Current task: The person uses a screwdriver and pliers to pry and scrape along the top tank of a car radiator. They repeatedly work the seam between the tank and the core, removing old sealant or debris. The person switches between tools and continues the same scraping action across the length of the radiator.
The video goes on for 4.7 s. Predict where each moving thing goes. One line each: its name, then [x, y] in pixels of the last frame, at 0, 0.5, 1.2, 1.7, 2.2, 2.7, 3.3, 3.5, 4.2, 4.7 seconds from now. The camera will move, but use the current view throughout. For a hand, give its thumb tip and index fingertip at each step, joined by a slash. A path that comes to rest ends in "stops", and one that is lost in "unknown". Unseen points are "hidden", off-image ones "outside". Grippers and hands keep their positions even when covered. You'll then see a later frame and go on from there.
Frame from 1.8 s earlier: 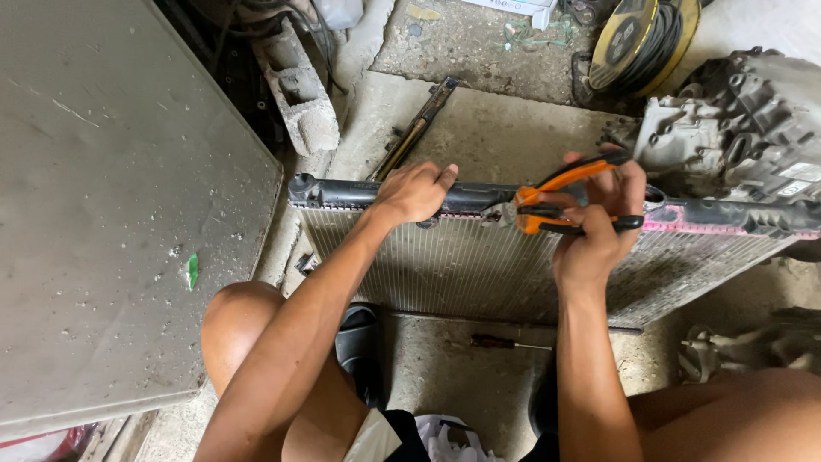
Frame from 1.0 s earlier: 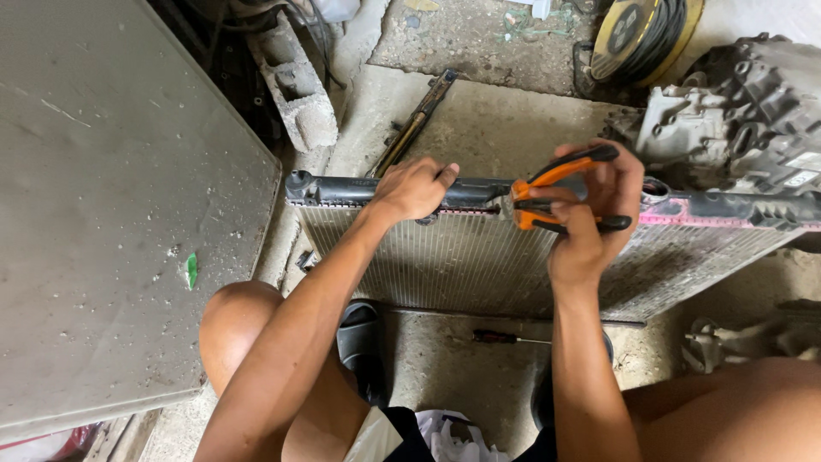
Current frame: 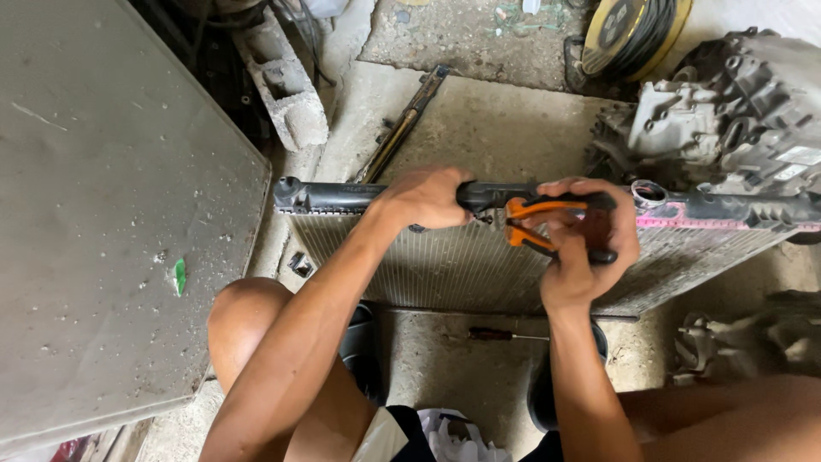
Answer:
orange and black pliers: [536, 221] [452, 281] [440, 374] [445, 379] stops
dark-handled screwdriver: [503, 335] [503, 335] [503, 335] [497, 322] [543, 255] [631, 203] [626, 197] [628, 185] [632, 165] [630, 173]
left hand: [464, 220]/[472, 201] [469, 232]/[466, 190] [463, 234]/[457, 188] [460, 234]/[452, 187] [461, 226]/[449, 180] [449, 215]/[426, 167] [495, 205]/[443, 202] [532, 178]/[470, 179] [533, 178]/[478, 191] [526, 177]/[474, 192]
right hand: [563, 221]/[576, 188] [442, 305]/[426, 289] [413, 346]/[428, 336] [455, 332]/[469, 314] [501, 255]/[521, 248] [585, 188]/[613, 178] [610, 191]/[634, 177] [616, 180]/[641, 163] [691, 118]/[642, 144] [697, 126]/[657, 165]

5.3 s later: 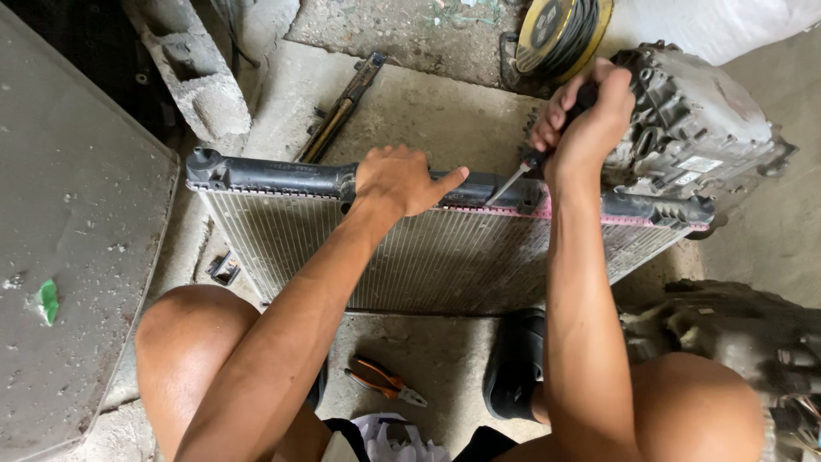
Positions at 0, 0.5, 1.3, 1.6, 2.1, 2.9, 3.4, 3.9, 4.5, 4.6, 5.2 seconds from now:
dark-handled screwdriver: [539, 151] [533, 137] [488, 127] [485, 125] [492, 127] [498, 131] [488, 132] [484, 136] [489, 144] [495, 147] [503, 148]
left hand: [467, 172]/[415, 192] [466, 168]/[416, 174] [441, 160]/[389, 164] [442, 159]/[391, 162] [444, 159]/[393, 168] [452, 160]/[406, 161] [453, 160]/[415, 168] [464, 179]/[413, 164] [458, 194]/[411, 171] [460, 198]/[415, 173] [461, 203]/[421, 172]
right hand: [615, 64]/[573, 109] [595, 40]/[563, 84] [520, 25]/[499, 76] [512, 21]/[497, 64] [516, 30]/[503, 76] [517, 40]/[513, 75] [505, 56]/[489, 87] [494, 59]/[488, 96] [506, 66]/[499, 107] [512, 65]/[505, 107] [526, 64]/[519, 109]

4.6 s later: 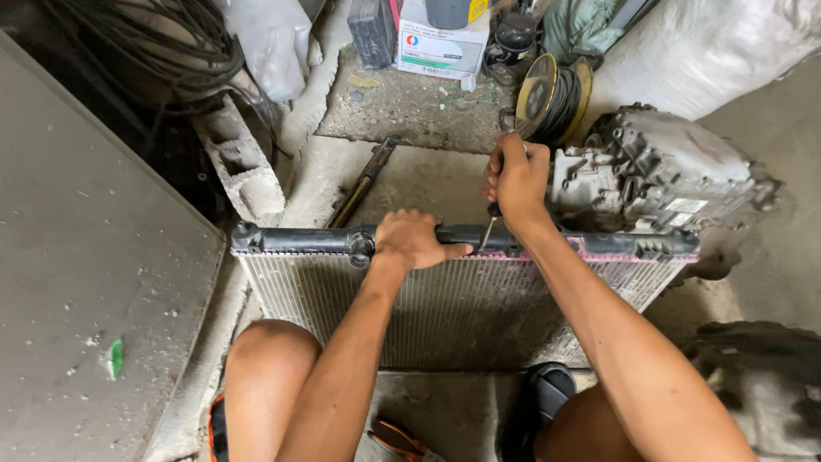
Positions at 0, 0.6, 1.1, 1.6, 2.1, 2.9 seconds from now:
dark-handled screwdriver: [496, 204] [503, 204] [494, 202] [489, 194] [487, 195] [473, 195]
right hand: [502, 135]/[501, 169] [514, 133]/[513, 170] [504, 126]/[504, 160] [497, 118]/[496, 148] [492, 119]/[489, 154] [476, 114]/[471, 141]

